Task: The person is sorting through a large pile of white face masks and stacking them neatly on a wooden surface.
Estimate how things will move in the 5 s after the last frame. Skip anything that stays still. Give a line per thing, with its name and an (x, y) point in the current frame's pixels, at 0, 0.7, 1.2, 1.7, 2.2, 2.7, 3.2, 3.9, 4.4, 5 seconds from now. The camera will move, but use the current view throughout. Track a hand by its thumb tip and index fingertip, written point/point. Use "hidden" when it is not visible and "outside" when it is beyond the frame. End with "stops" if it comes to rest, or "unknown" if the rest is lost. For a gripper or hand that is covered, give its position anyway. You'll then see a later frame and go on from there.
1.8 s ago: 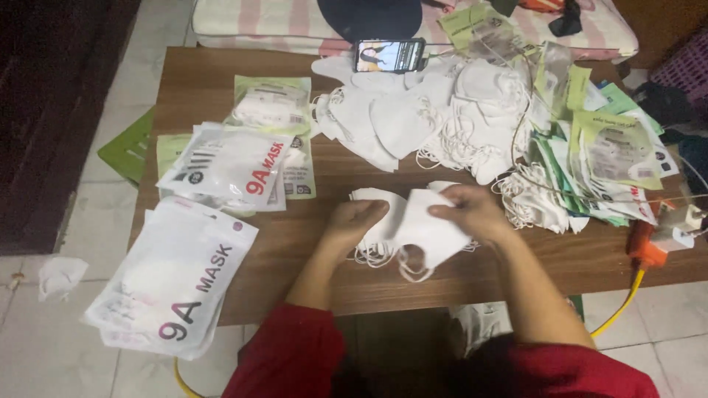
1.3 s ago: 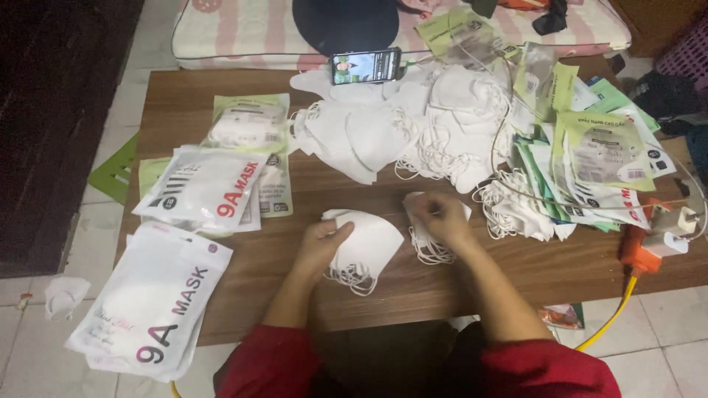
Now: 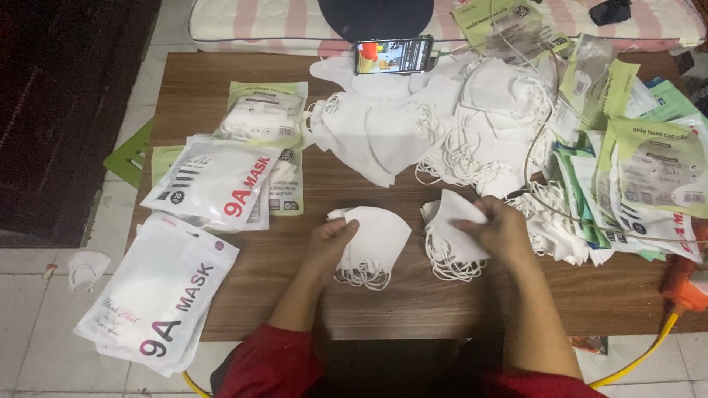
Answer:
stack of white face masks: (372, 242) (375, 257) (382, 260) (385, 254) (379, 251) (378, 251) (373, 249) (378, 258) stops
white face mask: (457, 228) (402, 263) (397, 263) (390, 252) hidden hidden hidden hidden hidden hidden
white face mask: hidden (461, 227) (461, 227) (461, 227) (455, 231) (456, 238) (456, 234) (402, 261) (392, 253) hidden
left hand: (354, 224)/(356, 227) (371, 237)/(374, 240) (376, 244)/(378, 242) (369, 236)/(371, 237) (366, 234)/(367, 235) (362, 233)/(364, 234) (357, 231)/(359, 232) (371, 240)/(374, 239) stops
right hand: (454, 231)/(467, 218) (402, 253)/(408, 247) (398, 253)/(404, 248) (447, 233)/(465, 198) (463, 219)/(466, 208) (457, 222)/(452, 206) (467, 218)/(467, 211) (407, 241)/(407, 237) (444, 230)/(451, 211) (454, 226)/(461, 214)

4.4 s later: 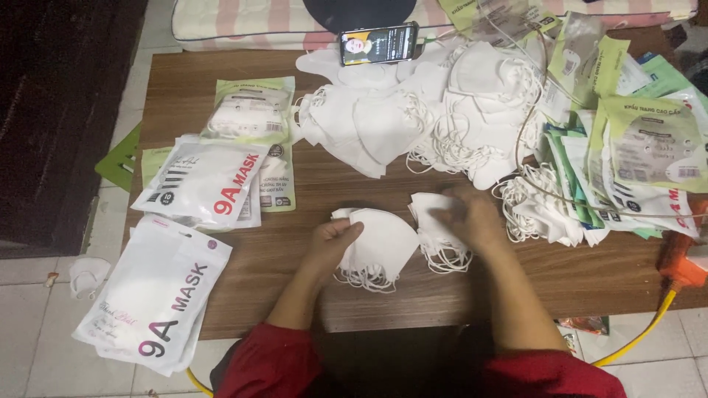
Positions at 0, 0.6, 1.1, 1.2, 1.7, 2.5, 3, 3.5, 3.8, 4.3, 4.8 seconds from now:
white face mask: (439, 222) (439, 222) (442, 226) (441, 228) (438, 227) (440, 224) (410, 247) (389, 253) (384, 247) hidden hidden
white face mask: hidden hidden hidden hidden hidden hidden (452, 218) (452, 218) (452, 218) (444, 225) (435, 228)
right hand: (438, 219)/(445, 200) (449, 214)/(456, 202) (449, 216)/(450, 204) (444, 219)/(449, 198) (441, 219)/(445, 203) (446, 215)/(444, 200) (410, 233)/(413, 225) (390, 239)/(392, 233) (439, 216)/(446, 200) (453, 217)/(459, 199) (446, 209)/(447, 199)

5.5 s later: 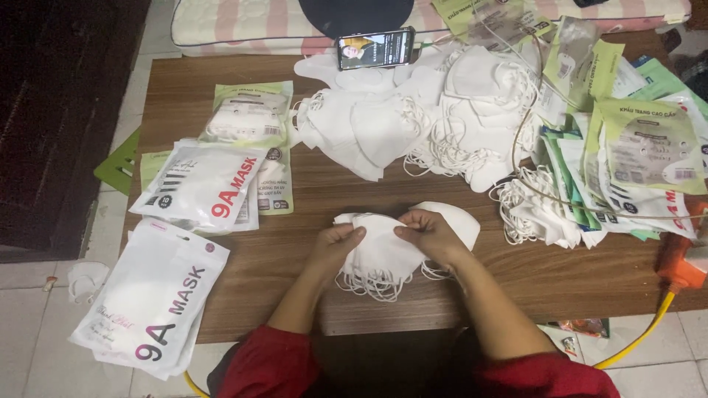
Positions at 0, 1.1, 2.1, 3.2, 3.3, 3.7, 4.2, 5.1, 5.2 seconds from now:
stack of white face masks: (376, 253) (374, 249) (372, 248) (375, 250) (375, 248) (369, 242) stops
white face mask: (452, 222) (442, 215) (388, 240) (384, 245) (380, 240) hidden hidden hidden hidden
white face mask: hidden hidden (447, 230) (447, 230) (447, 230) (447, 230) (443, 221) (441, 216) (433, 239)
left hand: (364, 232)/(365, 234) (359, 230)/(360, 229) (353, 225)/(362, 217) (370, 246)/(378, 230) (366, 239)/(371, 225) (358, 235)/(358, 219) (360, 234)/(363, 221) (358, 227)/(361, 221) (358, 225)/(361, 222)
right hand: (400, 232)/(400, 227) (461, 201)/(465, 193) (404, 227)/(409, 221) (399, 237)/(397, 225) (419, 222)/(423, 211) (446, 226)/(454, 208) (456, 208)/(455, 196) (456, 202)/(453, 195) (439, 216)/(436, 207)

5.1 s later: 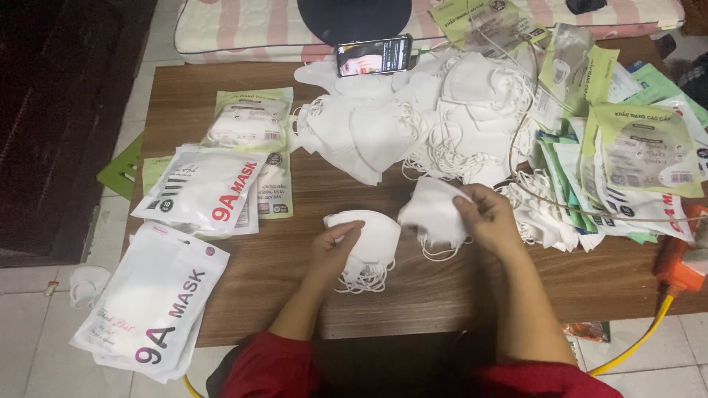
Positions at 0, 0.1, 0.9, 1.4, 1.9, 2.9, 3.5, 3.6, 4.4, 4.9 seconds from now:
stack of white face masks: (366, 245) (366, 245) (373, 250) (372, 249) (369, 250) (375, 250) (369, 246) (367, 245) (373, 242) (373, 230)
white face mask: (436, 211) (428, 233) (380, 247) hidden hidden hidden hidden hidden hidden hidden
white face mask: hidden hidden (437, 214) (438, 215) (396, 240) (383, 248) hidden hidden hidden hidden
white face mask: hidden hidden hidden hidden (446, 206) (437, 215) (429, 226) (425, 228) (377, 240) hidden
left hand: (358, 230)/(360, 224) (358, 227)/(361, 224) (355, 233)/(357, 233) (353, 231)/(355, 231) (355, 232)/(361, 233) (357, 233)/(362, 233) (356, 227)/(358, 229) (356, 227)/(356, 229) (353, 242)/(347, 255) (355, 239)/(358, 245)
right hand: (454, 204)/(451, 197) (437, 218)/(434, 209) (452, 211)/(458, 196) (450, 217)/(456, 204) (407, 232)/(411, 228) (446, 218)/(455, 197) (440, 217)/(446, 212) (434, 218)/(439, 212) (383, 73)/(383, 28) (380, 63)/(376, 28)

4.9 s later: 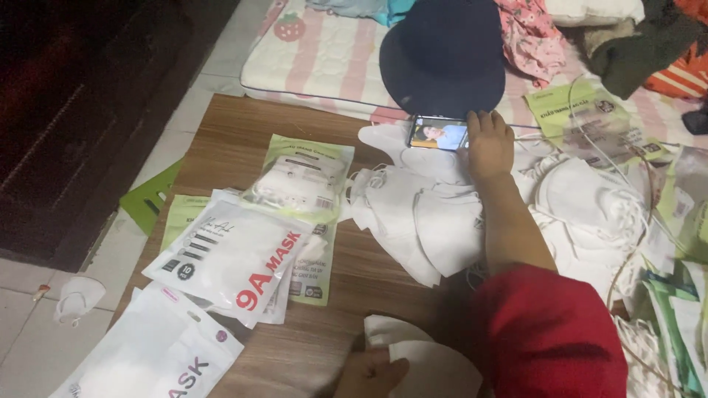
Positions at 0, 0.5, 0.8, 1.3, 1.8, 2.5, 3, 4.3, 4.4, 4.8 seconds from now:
stack of white face masks: (426, 363) (428, 364) (428, 365) (434, 386) (353, 341) outside outside outside outside outside
white face mask: hidden hidden hidden hidden hidden (495, 376) (521, 381) outside outside hidden
left hand: (400, 370)/(402, 377) (402, 372)/(408, 367) (404, 371)/(387, 386) (401, 365)/(405, 352) (316, 336)/(316, 324) (391, 391)/(389, 377) (397, 385)/(395, 372) (412, 397)/(409, 392) (409, 390)/(407, 389) outside
right hand: (464, 147)/(472, 111) (471, 148)/(477, 110) (480, 154)/(480, 108) (507, 288)/(503, 258) outside/(398, 386) (496, 385)/(515, 339) (549, 376)/(553, 365) outside/(468, 371) outside/(484, 370) (515, 390)/(539, 349)

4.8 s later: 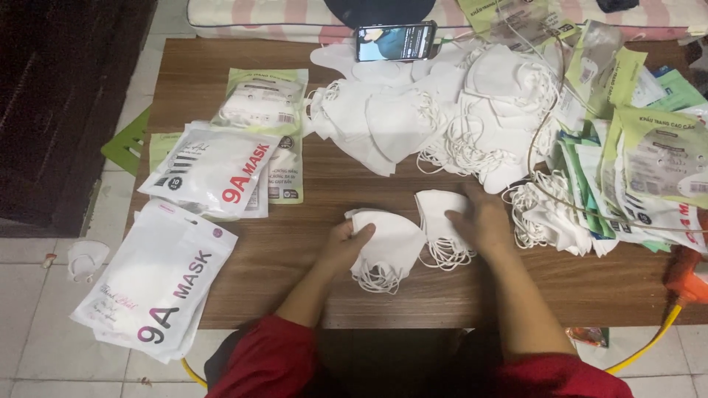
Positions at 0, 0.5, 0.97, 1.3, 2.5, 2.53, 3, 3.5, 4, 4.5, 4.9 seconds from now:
white face mask: (445, 218) (448, 216) (433, 234) (404, 247) (390, 240) (390, 240) hidden hidden hidden hidden hidden
white face mask: hidden hidden hidden (447, 217) (447, 217) (447, 217) (447, 217) (447, 217) (444, 222) (445, 220) (410, 252)
left hand: (370, 227)/(370, 235) (374, 223)/(373, 228) (374, 227)/(375, 224) (377, 229)/(381, 224) (375, 235)/(379, 217) (376, 235)/(379, 218) (375, 234)/(379, 220) (374, 232)/(378, 220) (375, 231)/(378, 221) (374, 230)/(377, 220) (377, 228)/(378, 226)
right hand: (448, 217)/(464, 188) (461, 207)/(464, 199) (443, 216)/(443, 203) (415, 228)/(416, 217) (447, 218)/(462, 196) (447, 218)/(462, 196) (447, 219)/(461, 199) (456, 212)/(458, 199) (450, 221)/(456, 203) (449, 216)/(452, 207) (411, 247)/(413, 223)

